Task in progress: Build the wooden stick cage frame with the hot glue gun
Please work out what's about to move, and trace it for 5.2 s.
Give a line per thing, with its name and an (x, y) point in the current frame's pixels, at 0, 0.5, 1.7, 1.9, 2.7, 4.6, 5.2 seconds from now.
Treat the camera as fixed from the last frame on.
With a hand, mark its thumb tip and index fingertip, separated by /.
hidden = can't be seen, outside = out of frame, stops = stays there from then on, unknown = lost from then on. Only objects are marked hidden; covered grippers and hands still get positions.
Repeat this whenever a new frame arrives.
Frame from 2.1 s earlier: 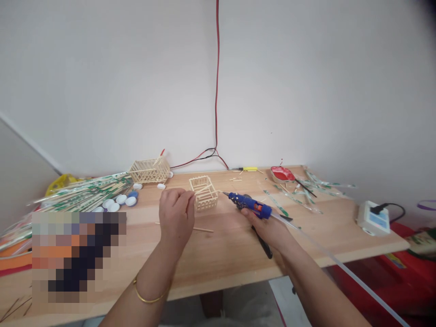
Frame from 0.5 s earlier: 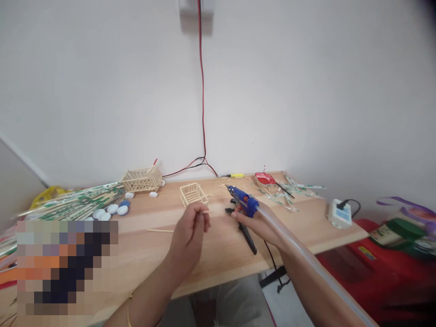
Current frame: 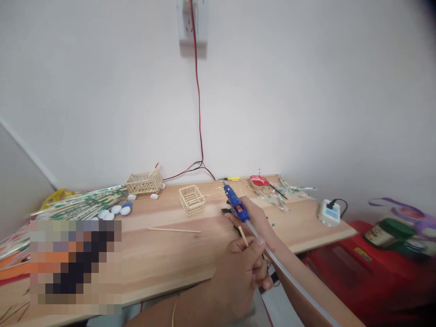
blue hot glue gun: (236, 203) (234, 199) (212, 208) (213, 208) (230, 201) (256, 202) (255, 201)
short wooden stick: (243, 236) (222, 236) (183, 208) (182, 208) (176, 211) (173, 204) (197, 207)
left hand: (265, 239)/(267, 250) (232, 229)/(236, 239) (185, 212)/(183, 214) (185, 212)/(183, 214) (186, 213)/(183, 216) (170, 208)/(174, 201) (191, 216)/(194, 210)
right hand: (230, 214)/(234, 209) (227, 212)/(228, 213) (206, 215)/(209, 216) (206, 215)/(210, 215) (224, 206)/(224, 204) (258, 212)/(260, 207) (240, 199)/(238, 197)

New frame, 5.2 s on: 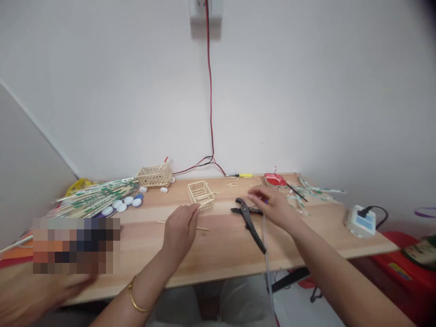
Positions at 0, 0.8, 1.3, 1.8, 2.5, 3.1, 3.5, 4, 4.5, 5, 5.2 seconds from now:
short wooden stick: (204, 205) (211, 198) (211, 197) (209, 197) (207, 196) (206, 196) (206, 196) (206, 196) (204, 196) (206, 198) (207, 199)
left hand: (197, 214)/(200, 208) (198, 205)/(203, 202) (200, 204)/(202, 205) (198, 203)/(199, 204) (196, 200)/(196, 200) (195, 200)/(196, 201) (194, 199)/(196, 200) (194, 199)/(196, 200) (189, 200)/(192, 197) (196, 206)/(195, 208) (199, 206)/(194, 203)
right hand: (251, 199)/(249, 196) (222, 195)/(224, 198) (223, 193)/(223, 195) (221, 192)/(221, 195) (220, 193)/(221, 195) (219, 193)/(220, 196) (219, 193)/(220, 193) (218, 193)/(218, 195) (221, 191)/(221, 193) (231, 184)/(233, 188) (235, 188)/(239, 194)

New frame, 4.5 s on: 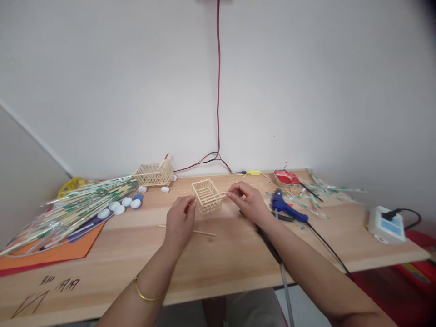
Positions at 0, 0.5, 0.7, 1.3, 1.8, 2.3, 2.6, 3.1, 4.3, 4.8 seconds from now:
short wooden stick: (211, 198) (214, 200) (215, 203) (221, 196) (220, 196) (215, 197) (215, 197) (214, 198) (205, 199) (203, 198)
left hand: (194, 203)/(197, 199) (202, 209)/(201, 212) (206, 211)/(200, 207) (222, 203)/(222, 202) (218, 200)/(217, 201) (213, 200)/(212, 201) (212, 200)/(211, 200) (211, 199)/(211, 201) (208, 199)/(201, 187) (192, 203)/(194, 196)
right hand: (230, 193)/(230, 195) (243, 186)/(244, 189) (247, 190)/(252, 196) (228, 199)/(225, 193) (224, 198)/(220, 195) (221, 197)/(216, 196) (221, 198)/(216, 198) (221, 198)/(215, 198) (217, 200)/(218, 200) (216, 200)/(218, 200)

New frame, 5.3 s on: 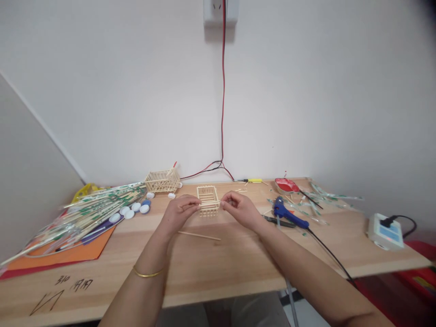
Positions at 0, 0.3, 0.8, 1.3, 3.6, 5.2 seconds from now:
left hand: (200, 207)/(202, 205) (200, 207)/(202, 206) (200, 205)/(201, 204) (200, 203)/(199, 203) (174, 208)/(174, 230) (266, 293)/(278, 300)

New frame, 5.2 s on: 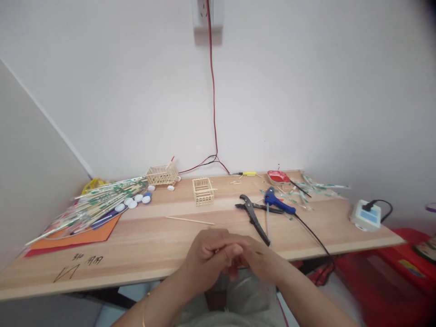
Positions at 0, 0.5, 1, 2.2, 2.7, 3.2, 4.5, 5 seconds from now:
left hand: (239, 249)/(250, 257) (242, 194)/(255, 186) (233, 190)/(233, 196) (194, 167)/(189, 169) unknown
right hand: (235, 238)/(223, 256) (251, 198)/(245, 201) (230, 173)/(229, 182) (250, 167)/(254, 164) (228, 194)/(237, 193) (283, 135)/(281, 152) (218, 206)/(218, 201) (217, 199)/(214, 200)

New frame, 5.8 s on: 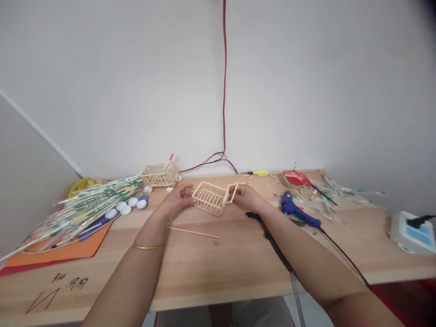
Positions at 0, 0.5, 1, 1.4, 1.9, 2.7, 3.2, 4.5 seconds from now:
wooden stick cage frame: (210, 198) (209, 203) (209, 209) (210, 209) (209, 209) (210, 208) (210, 210) (211, 213)
short wooden stick: (234, 192) (232, 183) (218, 176) (215, 176) stops
left hand: (198, 201)/(195, 187) (194, 211)/(194, 192) (196, 209)/(189, 218) (194, 173)/(194, 170) (203, 175)/(204, 171) (206, 176)/(205, 168) (206, 177)/(206, 175) (186, 166)/(188, 176)
right hand: (229, 197)/(225, 197) (234, 208)/(222, 190) (227, 198)/(223, 187) (233, 178)/(231, 177) (226, 179)/(226, 176) (225, 179)/(225, 177) (225, 179)/(226, 176) (247, 167)/(243, 168)

